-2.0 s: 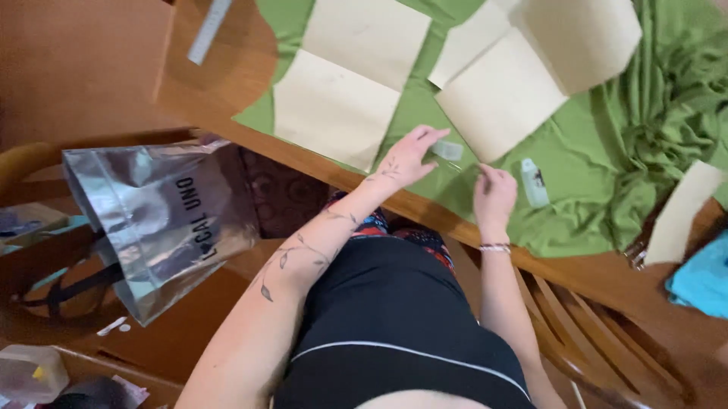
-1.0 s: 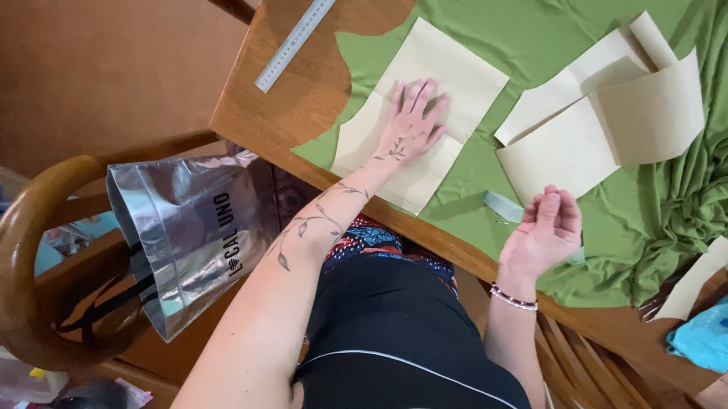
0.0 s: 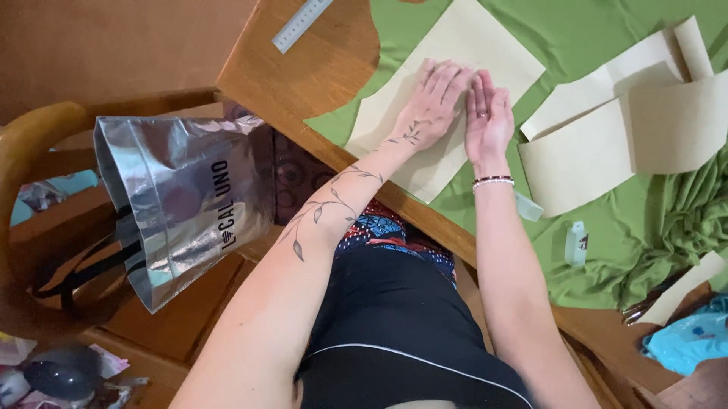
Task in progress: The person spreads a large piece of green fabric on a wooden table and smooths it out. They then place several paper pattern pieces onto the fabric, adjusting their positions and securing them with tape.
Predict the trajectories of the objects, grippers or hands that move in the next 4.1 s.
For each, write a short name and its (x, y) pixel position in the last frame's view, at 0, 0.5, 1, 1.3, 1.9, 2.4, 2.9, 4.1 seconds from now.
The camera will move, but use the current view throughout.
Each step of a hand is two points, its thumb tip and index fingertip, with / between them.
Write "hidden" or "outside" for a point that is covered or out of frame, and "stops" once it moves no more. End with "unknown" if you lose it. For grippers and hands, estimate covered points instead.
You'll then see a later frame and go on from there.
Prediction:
left hand: (456, 101)/(469, 73) (424, 149)/(428, 112) (428, 152)/(430, 110) (429, 151)/(430, 112) (464, 61)/(474, 52) (480, 74)/(495, 34) (476, 77)/(476, 21) outside
right hand: (503, 92)/(489, 78) (498, 90)/(490, 93) (450, 104)/(453, 103) (446, 110)/(448, 106) (468, 104)/(469, 104) (491, 57)/(489, 56) (490, 25)/(486, 25) (615, 25)/(610, 28)

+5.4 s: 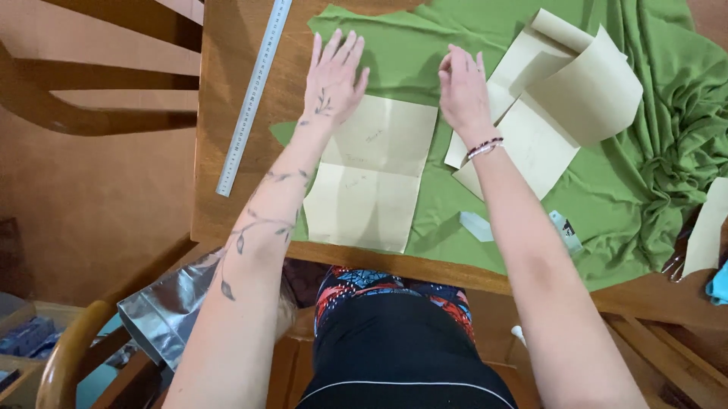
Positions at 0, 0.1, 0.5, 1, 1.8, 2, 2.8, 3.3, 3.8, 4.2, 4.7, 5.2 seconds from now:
left hand: (368, 68)/(361, 40) (366, 89)/(363, 66) (371, 156)/(370, 135) (378, 152)/(355, 114) (366, 135)/(342, 108) (367, 137)/(341, 109) (365, 140)/(348, 120) (372, 142)/(354, 110) (388, 149)/(374, 111) (395, 151)/(397, 115) (392, 156)/(393, 117) (397, 157)/(389, 126)
right hand: (446, 73)/(442, 74) (438, 77)/(435, 77) (386, 110)/(386, 108) (381, 113)/(380, 111) (366, 104)/(361, 106) (364, 104)/(361, 106) (353, 105)/(355, 102) (380, 128)/(377, 124) (515, 246)/(522, 240) (489, 238)/(494, 236) (493, 242)/(495, 240) (492, 235)/(492, 228)

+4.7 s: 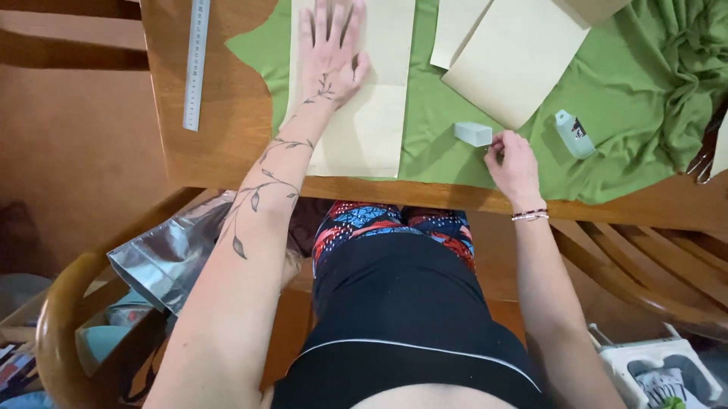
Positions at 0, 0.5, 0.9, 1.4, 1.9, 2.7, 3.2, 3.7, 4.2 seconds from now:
left hand: (363, 50)/outside (370, 54)/(356, 15) (361, 83)/(348, 45) (325, 185)/(320, 156) (311, 206)/(280, 174) (307, 208)/(287, 180) (291, 139)/(294, 131) (282, 147)/(286, 140) (293, 158)/(295, 153)
right hand: (490, 149)/(493, 146) (479, 115)/(479, 108) (342, 41)/(344, 43) (334, 83)/(337, 35) (408, 205)/(397, 189) (392, 196)/(382, 179) (321, 151)/(307, 113) (308, 172)/(293, 131) (308, 161)/(293, 125)

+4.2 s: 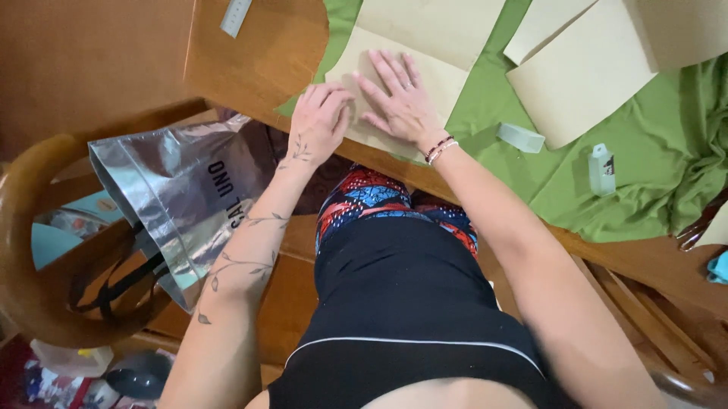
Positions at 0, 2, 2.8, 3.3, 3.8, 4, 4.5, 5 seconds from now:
left hand: (346, 105)/(350, 100) (346, 79)/(338, 54) (333, 0)/outside (318, 49)/(316, 41) (328, 81)/(312, 67) (331, 82)/(316, 73) (333, 88)/(319, 74) (341, 86)/(327, 76)

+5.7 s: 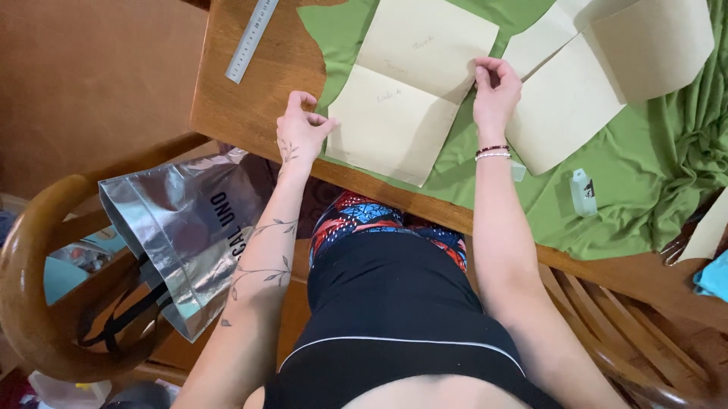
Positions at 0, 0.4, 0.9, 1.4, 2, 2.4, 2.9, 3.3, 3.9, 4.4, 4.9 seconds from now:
red-headed sewing pin: hidden hidden hidden hidden hidden hidden hidden (415, 14) outside outside outside
left hand: (335, 121)/(316, 106) (334, 123)/(314, 106) (341, 118)/(333, 111) (402, 144)/(405, 112) (406, 148)/(406, 107) (408, 147)/(405, 113) (406, 151)/(407, 107) (408, 43)/(407, 7) (413, 45)/outside stops
right hand: (483, 70)/(477, 62) (481, 70)/(474, 63) (479, 69)/(474, 61) (479, 67)/(474, 60) (481, 63)/(480, 57) (396, 89)/(393, 82) (427, 22)/(425, 17) (426, 25)/(424, 20) outside stops

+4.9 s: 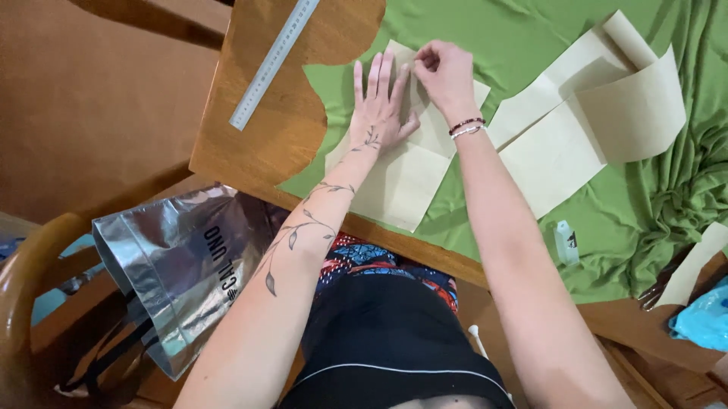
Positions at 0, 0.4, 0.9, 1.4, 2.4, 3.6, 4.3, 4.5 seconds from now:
small translucent plastic pin case half: (502, 225) (502, 225) (502, 225) (502, 225) (502, 225) (532, 104) stops
left hand: (414, 114)/(406, 64) (418, 112)/(402, 62) (420, 114)/(407, 65) (418, 114)/(413, 69) (423, 124)/(441, 90) (415, 131)/(437, 96) stops
right hand: (418, 65)/(415, 66) (419, 62)/(414, 63) (412, 63)/(413, 62) (417, 121)/(424, 104) (397, 176)/(417, 141) (510, 103)/(546, 92) (487, 230)/(494, 226) (488, 231)/(497, 226)

